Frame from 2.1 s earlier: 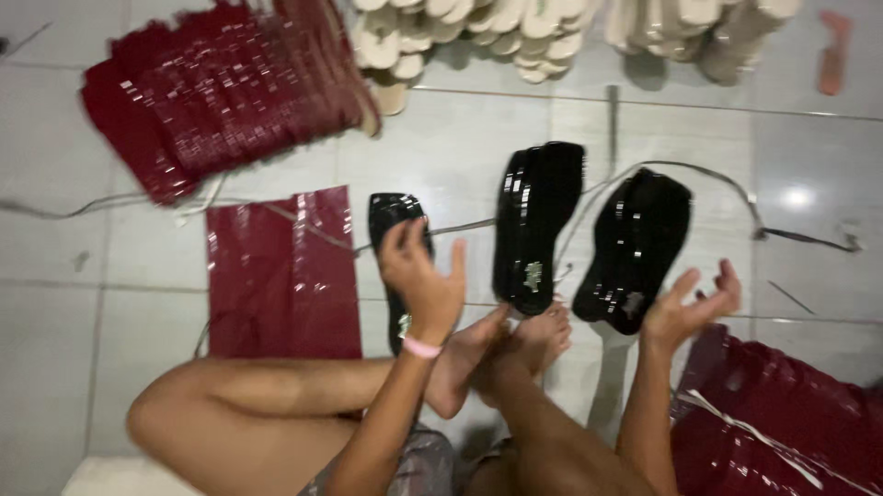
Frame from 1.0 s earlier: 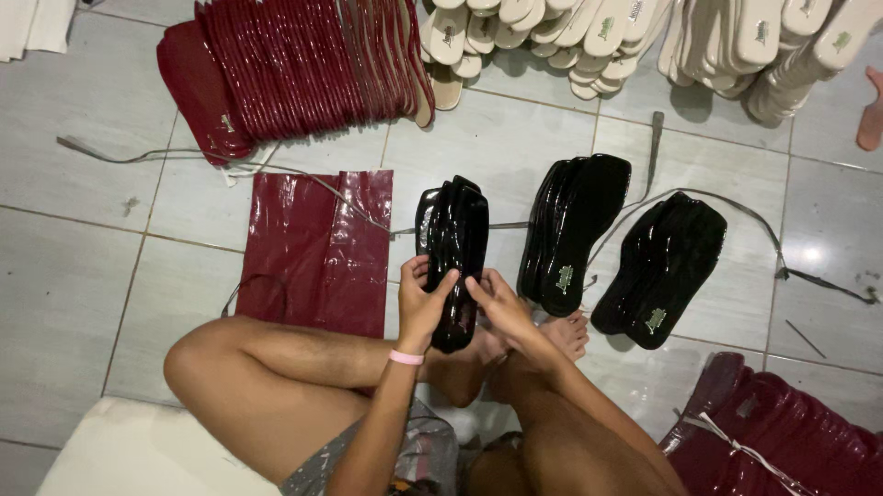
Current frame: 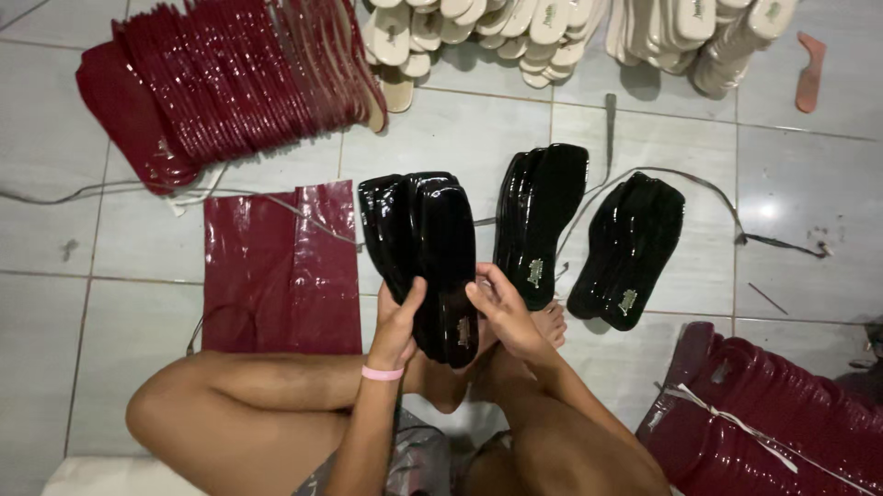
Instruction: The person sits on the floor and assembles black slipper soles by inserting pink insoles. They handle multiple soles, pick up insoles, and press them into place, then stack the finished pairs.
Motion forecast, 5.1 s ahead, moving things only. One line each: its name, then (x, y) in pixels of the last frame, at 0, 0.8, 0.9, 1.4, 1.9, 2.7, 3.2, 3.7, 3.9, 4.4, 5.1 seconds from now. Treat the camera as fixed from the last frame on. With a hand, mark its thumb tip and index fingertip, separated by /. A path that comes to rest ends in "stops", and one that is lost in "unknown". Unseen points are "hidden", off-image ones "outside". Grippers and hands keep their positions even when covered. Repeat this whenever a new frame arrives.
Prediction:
small bunch of black soles: (430, 259) (529, 263) (529, 262) (533, 262) (511, 254) (575, 255) (518, 283) (411, 260) (420, 252) (427, 261) (490, 275)
left hand: (422, 279)/(421, 260) (500, 278)/(513, 250) (513, 284)/(506, 244) (503, 278)/(463, 240) (512, 270)/(499, 247) (508, 240)/(521, 236) (510, 285)/(512, 267) (439, 284)/(371, 253) (452, 292)/(386, 255) (434, 285)/(381, 249) (495, 319)/(467, 274)
right hand: (469, 290)/(465, 275) (549, 300)/(541, 277) (551, 300)/(541, 277) (548, 293)/(538, 279) (608, 295)/(616, 276) (589, 264)/(581, 248) (545, 287)/(577, 244) (692, 266)/(724, 247) (673, 259)/(722, 242) (670, 281)/(700, 265) (496, 306)/(510, 259)

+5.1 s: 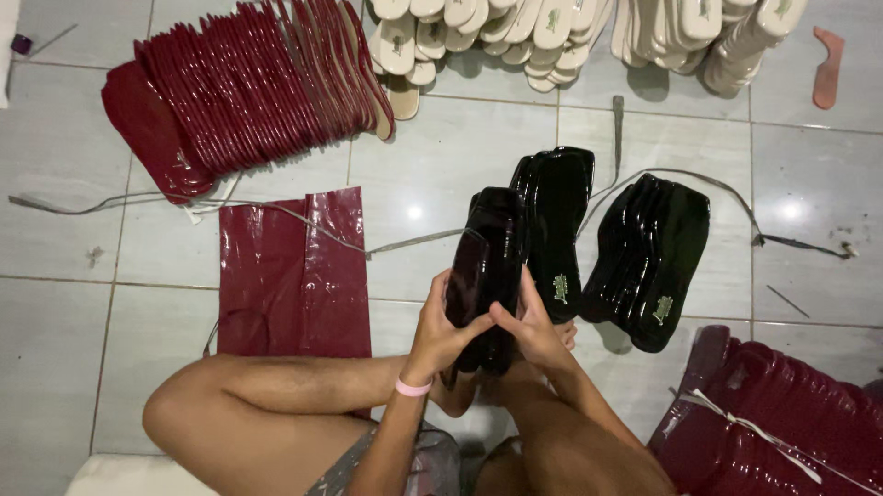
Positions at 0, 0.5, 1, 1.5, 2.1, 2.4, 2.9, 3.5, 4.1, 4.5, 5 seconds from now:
small bunch of black soles: (487, 273) (512, 273) (603, 295) (650, 289) (672, 280) (653, 274) (629, 297) (748, 311) (764, 321) (713, 296) hidden
left hand: (492, 317)/(465, 272) (510, 319)/(476, 272) (492, 247)/(482, 218) (561, 241)/(510, 196) (594, 261)/(534, 206) (627, 326)/(598, 245) (620, 357)/(595, 289) (596, 306)/(561, 256) (676, 295)/(645, 245) (715, 324)/(680, 266) (519, 257)/(507, 236)
right hand: (494, 304)/(509, 257) (515, 306)/(538, 263) (604, 308)/(621, 278) (634, 306)/(654, 285) (665, 298)/(687, 275) (638, 300)/(658, 273) (631, 315)/(636, 292) (726, 322)/(754, 306) (748, 340)/(767, 326) (694, 329)/(720, 302) (669, 258)/(720, 243)

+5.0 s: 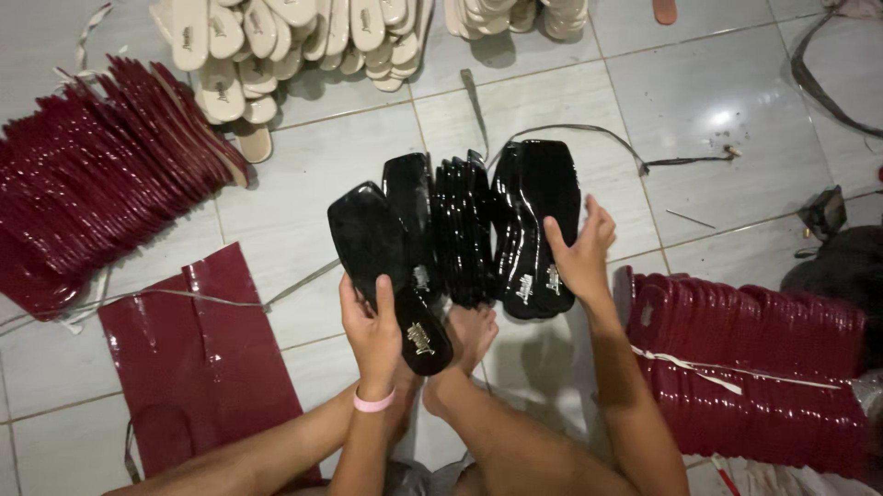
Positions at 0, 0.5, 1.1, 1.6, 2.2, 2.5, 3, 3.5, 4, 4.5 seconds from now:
thick stack of black soles: (444, 227) (444, 227) (442, 233) (441, 236) (309, 276) (309, 275) (299, 278) (332, 268) (314, 290) (323, 276)
left hand: (385, 278)/(372, 260) (363, 289)/(312, 269) (412, 223)/(379, 202) (425, 241)/(418, 238) (352, 294)/(273, 281) (354, 293)/(275, 278) (344, 276)/(264, 267) (356, 265)/(285, 258) (331, 285)/(271, 277) (345, 325)/(248, 282)
right hand: (550, 224)/(591, 195) (424, 271)/(479, 213) (444, 248)/(493, 198) (443, 249)/(494, 205) (432, 264)/(455, 212) (423, 266)/(433, 232) (422, 247)/(467, 188) (367, 270)/(394, 209) (341, 286)/(366, 231) (372, 310)/(385, 261)

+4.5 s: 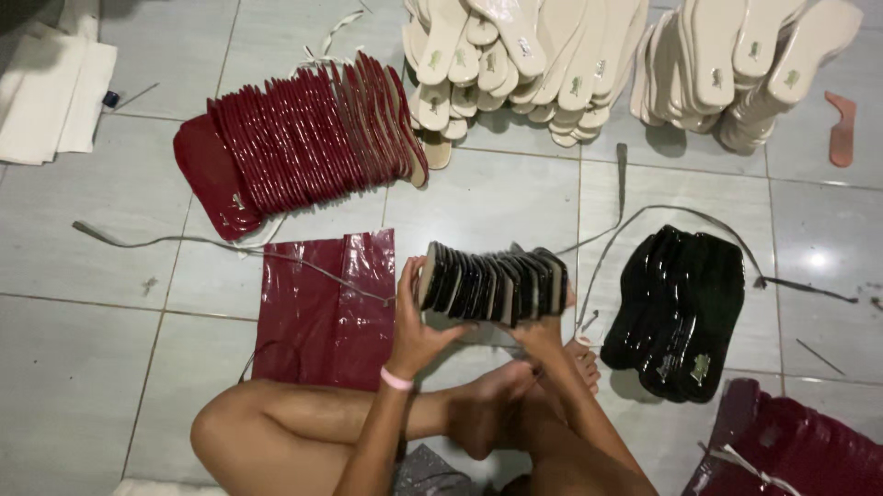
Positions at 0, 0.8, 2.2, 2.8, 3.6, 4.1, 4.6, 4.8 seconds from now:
thin metal marking stick: (820, 357) (820, 357) (820, 357) (661, 245) hidden hidden hidden hidden
thick stack of black soles: (493, 284) (453, 291) (461, 238) stops
left hand: (476, 334)/(410, 266) (452, 296)/(397, 281) (391, 397)/(375, 376) (403, 252)/(407, 250) (505, 172)/(508, 169) (466, 256)/(444, 259) (484, 267)/(456, 275) (486, 274)/(458, 279)
right hand: (486, 329)/(519, 290) (458, 306)/(502, 266) (599, 232)/(594, 223) (664, 267)/(671, 237) (673, 150)/(673, 126) (653, 196)/(657, 192) (591, 243)/(593, 221) (562, 238)/(573, 220)

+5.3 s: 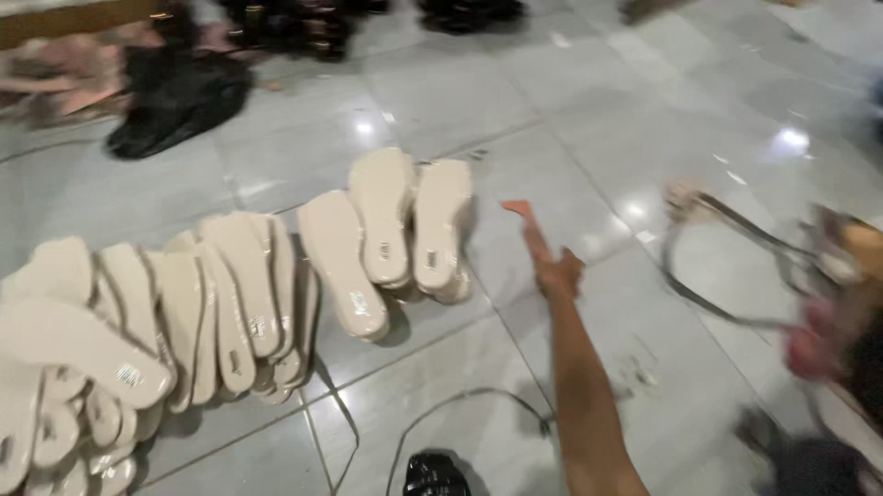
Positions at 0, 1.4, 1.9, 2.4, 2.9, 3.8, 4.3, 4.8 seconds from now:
pink insole template: (531, 231) (316, 361) (365, 363) (390, 401) (372, 400) (376, 388) stops
left hand: (416, 349)/(389, 344) outside/(343, 486) outside (375, 445)/(362, 391) (373, 469)/(352, 405) (378, 453)/(366, 401) (374, 457)/(365, 401) (376, 439)/(361, 410)
right hand: (538, 228)/(564, 225) (380, 363)/(364, 362) (390, 405)/(389, 357) (402, 434)/(393, 383) (397, 432)/(385, 389) (399, 421)/(387, 379) stops

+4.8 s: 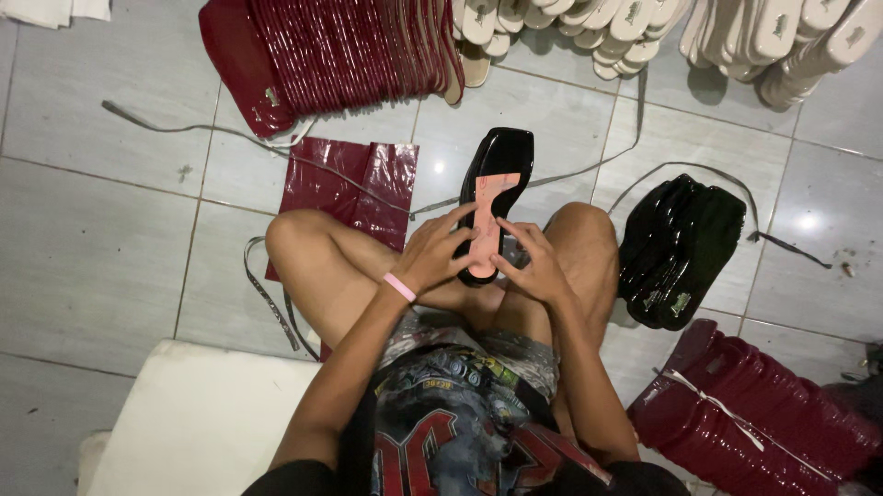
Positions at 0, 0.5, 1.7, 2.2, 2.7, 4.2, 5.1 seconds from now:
pink insole template: (487, 223) (484, 227) (480, 203) (484, 191) (427, 189) (487, 217) (490, 224)
thin metal marking stick: hidden (530, 198) (554, 253) (549, 239) hidden hidden hidden
single glossy black sole: (497, 197) (497, 197) (498, 198) (499, 190) (398, 189) (406, 202) (406, 202)
left hand: (474, 264)/(474, 234) (477, 266)/(482, 203) (491, 230)/(464, 196) (498, 226)/(467, 200) (453, 221)/(420, 200) (484, 279)/(480, 225) (483, 263)/(481, 232)
right hand: (494, 259)/(500, 220) (549, 215)/(539, 208) (586, 248)/(573, 242) (586, 242)/(570, 235) (595, 229)/(580, 232) (497, 270)/(504, 217) (527, 236)/(531, 218)

